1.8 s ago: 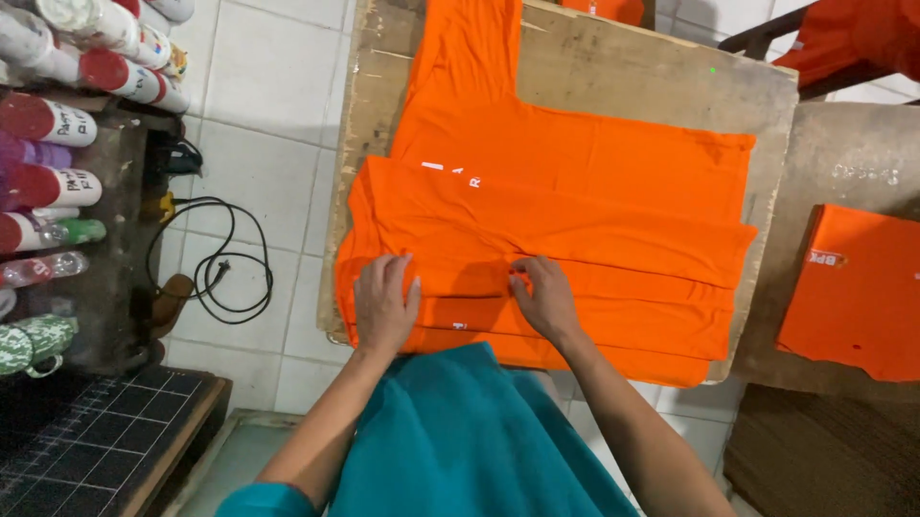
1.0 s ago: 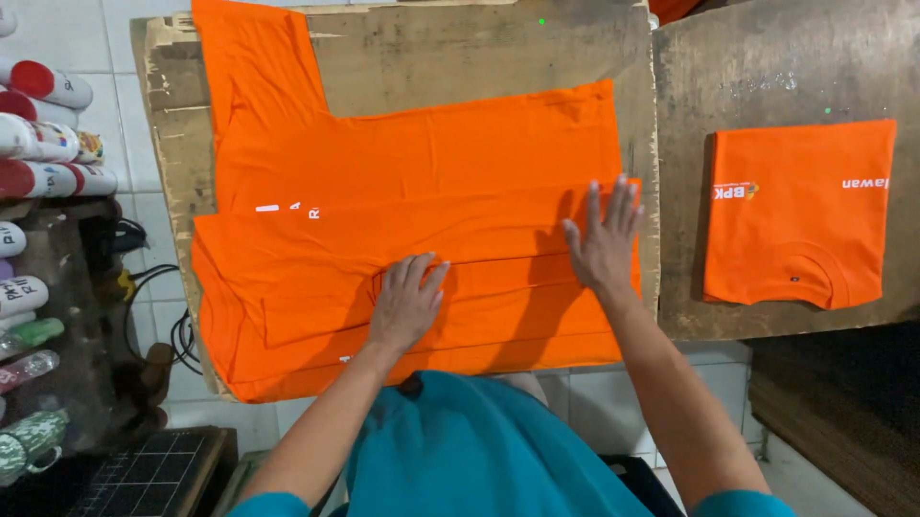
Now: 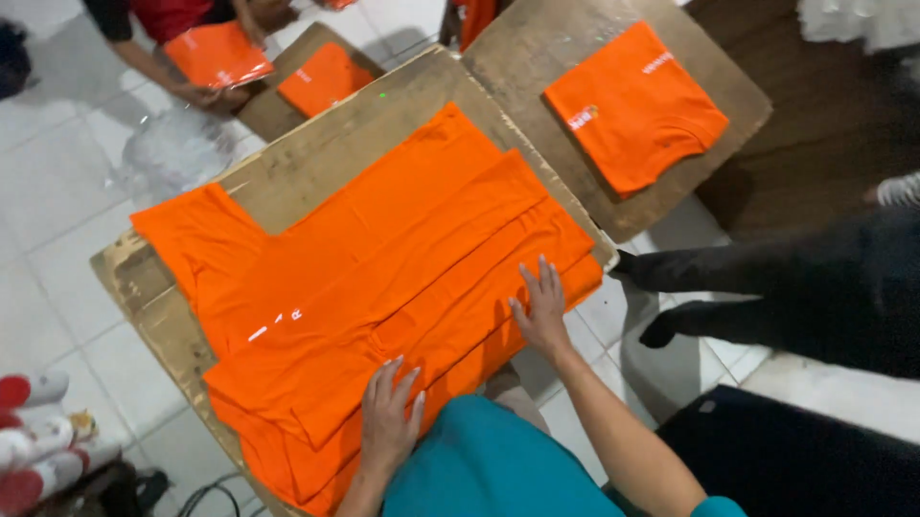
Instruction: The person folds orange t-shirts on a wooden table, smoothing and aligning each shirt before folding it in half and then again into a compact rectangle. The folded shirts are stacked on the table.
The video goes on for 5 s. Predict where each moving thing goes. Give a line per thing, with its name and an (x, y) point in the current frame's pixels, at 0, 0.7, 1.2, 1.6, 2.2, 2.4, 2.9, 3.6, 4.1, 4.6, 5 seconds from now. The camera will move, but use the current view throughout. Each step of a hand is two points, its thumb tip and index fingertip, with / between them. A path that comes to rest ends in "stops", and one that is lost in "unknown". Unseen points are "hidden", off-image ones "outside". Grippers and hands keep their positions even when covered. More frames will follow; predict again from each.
orange long-sleeved t-shirt: (395, 316) (395, 316) (395, 316) (395, 316) (395, 316) (395, 316) (394, 316) (374, 334) stops
left hand: (423, 393)/(417, 369) (504, 468)/(512, 439) (391, 451)/(385, 423) (399, 420)/(389, 386) (462, 354)/(448, 332) (517, 326)/(507, 304) (572, 253)/(575, 264) (539, 288)/(516, 278) (529, 288)/(527, 297) (535, 294)/(548, 298) (560, 282)/(509, 261)
right hand: (512, 298)/(520, 267) (603, 510)/(617, 488) (550, 491)/(556, 464) (487, 337)/(494, 303) (476, 222)/(459, 193) (513, 154)/(511, 126) (509, 164)/(507, 153) (449, 222)/(460, 201) (452, 200)/(449, 204) (467, 187)/(459, 181) (459, 193)/(450, 190)

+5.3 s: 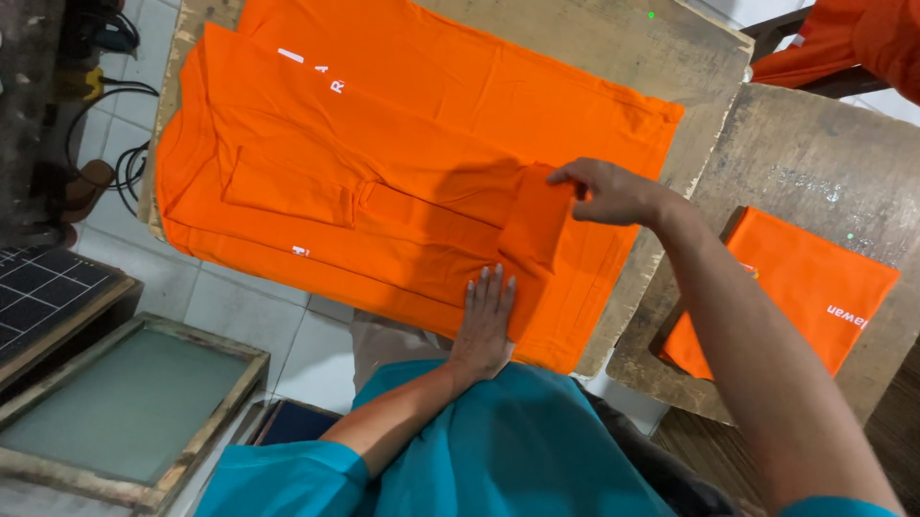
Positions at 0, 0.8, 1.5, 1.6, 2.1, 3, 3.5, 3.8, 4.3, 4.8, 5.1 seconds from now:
orange long-sleeved t-shirt: (369, 187) (255, 151) (222, 156) (226, 153) (259, 146) (237, 152) (363, 147) (417, 205) (425, 201) stops
left hand: (517, 320)/(516, 277) (258, 273)/(262, 248) (125, 193)/(171, 217) (109, 181)/(161, 213) (316, 246)/(328, 270) (164, 199)/(169, 201) (222, 219)/(220, 209) (314, 265)/(329, 256) (420, 154)/(418, 102) (344, 249)/(337, 208) (371, 268)/(348, 259)
right hand: (580, 207)/(551, 185) (224, 49)/(266, 63) (194, 43)/(202, 46) (211, 41)/(220, 48) (346, 97)/(358, 100) (212, 61)/(225, 45) (481, 231)/(504, 233) (504, 317)/(498, 303) (451, 168)/(471, 121) (475, 293)/(497, 261) (468, 289)/(489, 295)

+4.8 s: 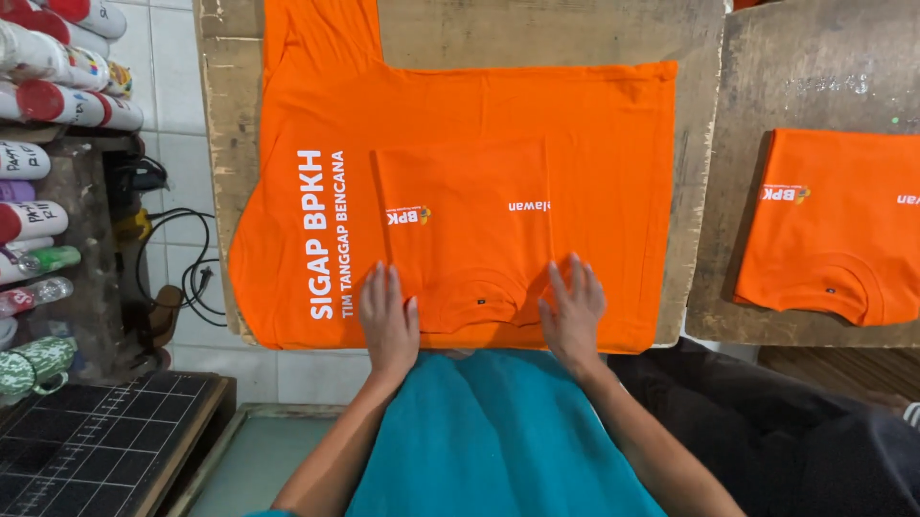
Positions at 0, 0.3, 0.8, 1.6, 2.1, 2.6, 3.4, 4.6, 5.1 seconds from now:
orange long-sleeved t-shirt: (467, 234) (469, 233) (555, 332) (851, 218) (833, 225) (824, 227) stops
orange short-sleeved t-shirt: (460, 204) (460, 204) (460, 204) (460, 204) (460, 204) (460, 204) (465, 212) (503, 7) (460, 149)
left hand: (412, 300)/(394, 267) (438, 307)/(414, 305) (497, 350)/(479, 362) (796, 286)/(778, 289) (764, 295)/(762, 304) (525, 261)/(522, 243) (272, 328)/(233, 330) outside (253, 266)/(249, 271)
right hand: (540, 299)/(551, 264) (529, 296)/(550, 295) (656, 350)/(645, 335) outside (919, 318)/(913, 320) (779, 310)/(778, 295) (637, 345)/(639, 345) outside (674, 259)/(680, 261)

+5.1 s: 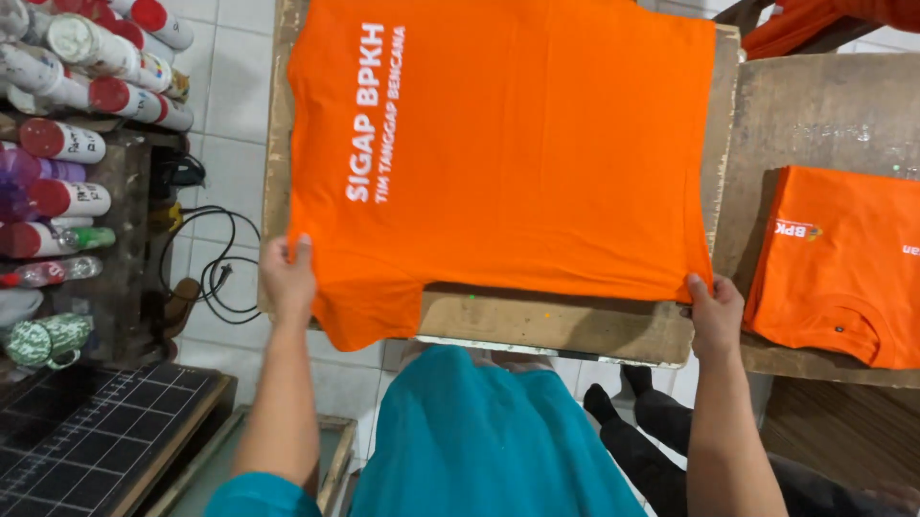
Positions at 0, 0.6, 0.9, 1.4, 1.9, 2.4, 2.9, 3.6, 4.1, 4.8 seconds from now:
orange short-sleeved t-shirt: (503, 151) (499, 207) (500, 219) (504, 209) (509, 213) (507, 214) (502, 216) (500, 187) (502, 183) (505, 191)
left hand: (303, 239)/(297, 245) (317, 319)/(314, 329) (314, 331)/(315, 340) (413, 233)/(404, 194) (277, 239)/(271, 247) (274, 310)/(290, 298) (368, 390)/(365, 376) (345, 238)/(346, 224) (338, 203)/(324, 187) (291, 279)/(296, 280)
right hand: (693, 271)/(698, 275) (674, 342)/(678, 345) (669, 358)/(675, 363) (599, 306)/(623, 272) (667, 339)/(694, 327) (662, 359)/(682, 354) (668, 382)/(661, 361) (692, 278)/(701, 297) (701, 258)/(705, 278) (686, 289)/(696, 301)

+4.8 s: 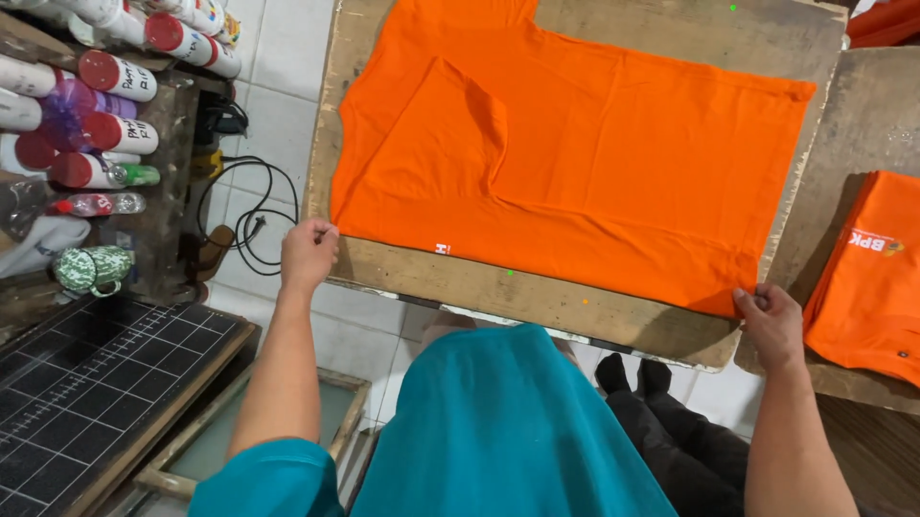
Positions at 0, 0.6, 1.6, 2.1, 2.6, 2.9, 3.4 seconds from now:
left hand: (332, 232)/(336, 234) (347, 221)/(342, 216) (463, 247)/(466, 213) (457, 285)/(463, 241) (327, 247)/(311, 231) (328, 244)/(319, 234) (327, 238)/(319, 226)
right hand: (738, 290)/(748, 304) (736, 285)/(738, 294) (665, 274)/(703, 252) (666, 287)/(699, 256) (603, 242)/(617, 212) (505, 153)/(507, 115) (493, 123)/(500, 108)

